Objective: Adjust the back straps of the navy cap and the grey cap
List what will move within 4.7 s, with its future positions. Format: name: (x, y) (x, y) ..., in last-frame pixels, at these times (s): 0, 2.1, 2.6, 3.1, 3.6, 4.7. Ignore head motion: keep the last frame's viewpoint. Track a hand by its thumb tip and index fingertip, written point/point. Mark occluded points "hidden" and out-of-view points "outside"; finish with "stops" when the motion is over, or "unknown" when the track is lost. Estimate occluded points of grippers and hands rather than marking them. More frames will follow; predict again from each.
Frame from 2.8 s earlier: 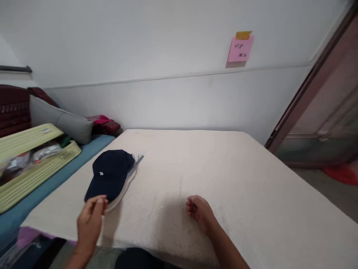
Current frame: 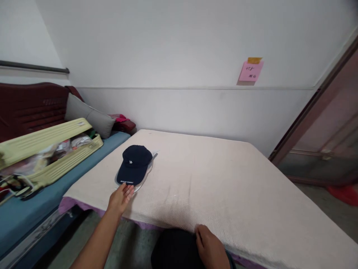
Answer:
navy baseball cap: (135, 163) (195, 206) (201, 209) (209, 216) (199, 211) (198, 216)
left hand: (126, 184)/(127, 184) (180, 179)/(181, 178) (195, 174)/(196, 177) (197, 176)/(199, 176) (197, 182)/(198, 181) (200, 178)/(200, 181)
right hand: (198, 232)/(197, 238) (232, 200)/(220, 194) (218, 184)/(216, 183) (219, 188)/(215, 190) (222, 178)/(215, 180) (205, 176)/(206, 182)

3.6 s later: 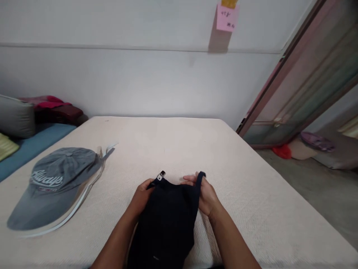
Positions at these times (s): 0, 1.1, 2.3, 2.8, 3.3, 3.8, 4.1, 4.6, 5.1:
navy baseball cap: (167, 223) (164, 232) (161, 233) (160, 235) (160, 238) (161, 241) stops
left hand: (160, 187)/(162, 184) (163, 182)/(164, 185) (160, 184)/(160, 186) (159, 187)/(159, 188) (162, 191)/(163, 193) (164, 194)/(163, 195) (161, 193)/(161, 193) (165, 197)/(165, 195) (162, 195)/(162, 194)
right hand: (193, 174)/(185, 178) (169, 177)/(171, 185) (172, 188)/(172, 194) (170, 191)/(170, 196) (171, 196)/(169, 199) (168, 192)/(168, 193) (171, 192)/(171, 193) (169, 196)/(164, 189) (167, 197)/(165, 192)

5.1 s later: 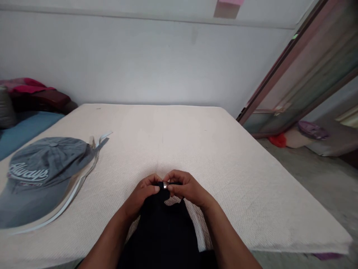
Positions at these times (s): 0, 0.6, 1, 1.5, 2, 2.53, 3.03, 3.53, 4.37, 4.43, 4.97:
navy baseball cap: (163, 235) (164, 234) (164, 235) (165, 235) (166, 234) (165, 235) (167, 235) (155, 214) (153, 190) (153, 186) (212, 144)
left hand: (162, 187)/(162, 186) (157, 180)/(160, 187) (160, 178)/(161, 189) (163, 185)/(160, 190) (160, 180)/(158, 191) (165, 182)/(158, 187) (166, 184)/(164, 188) (138, 170)/(147, 171) (123, 175)/(125, 158) (120, 174)/(121, 157) (161, 173)/(165, 169)
right hand: (168, 189)/(165, 184) (173, 183)/(174, 186) (169, 184)/(173, 187) (167, 188)/(171, 190) (167, 188)/(173, 190) (167, 187)/(172, 190) (166, 186)/(171, 190) (174, 181)/(170, 186) (194, 189)/(184, 190) (195, 199)/(183, 194) (236, 156)/(231, 149)

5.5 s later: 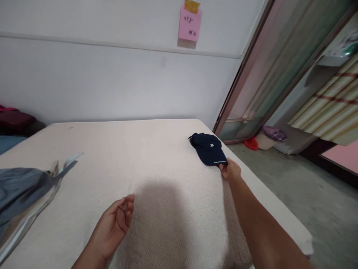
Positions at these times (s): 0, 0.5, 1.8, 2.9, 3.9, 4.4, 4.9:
grey cap with white lettering: (20, 193) (20, 193) outside (91, 259) outside outside outside
left hand: (127, 202)/(130, 197) (82, 212)/(76, 210) outside (76, 227)/(91, 228) (96, 226)/(107, 206) (109, 212)/(114, 214) (113, 217)/(116, 216)
right hand: (226, 158)/(228, 158) (206, 185)/(208, 182) (111, 228)/(112, 224) (134, 211)/(129, 202) (143, 187)/(140, 190) (136, 189)/(133, 196) (113, 214)/(119, 218)

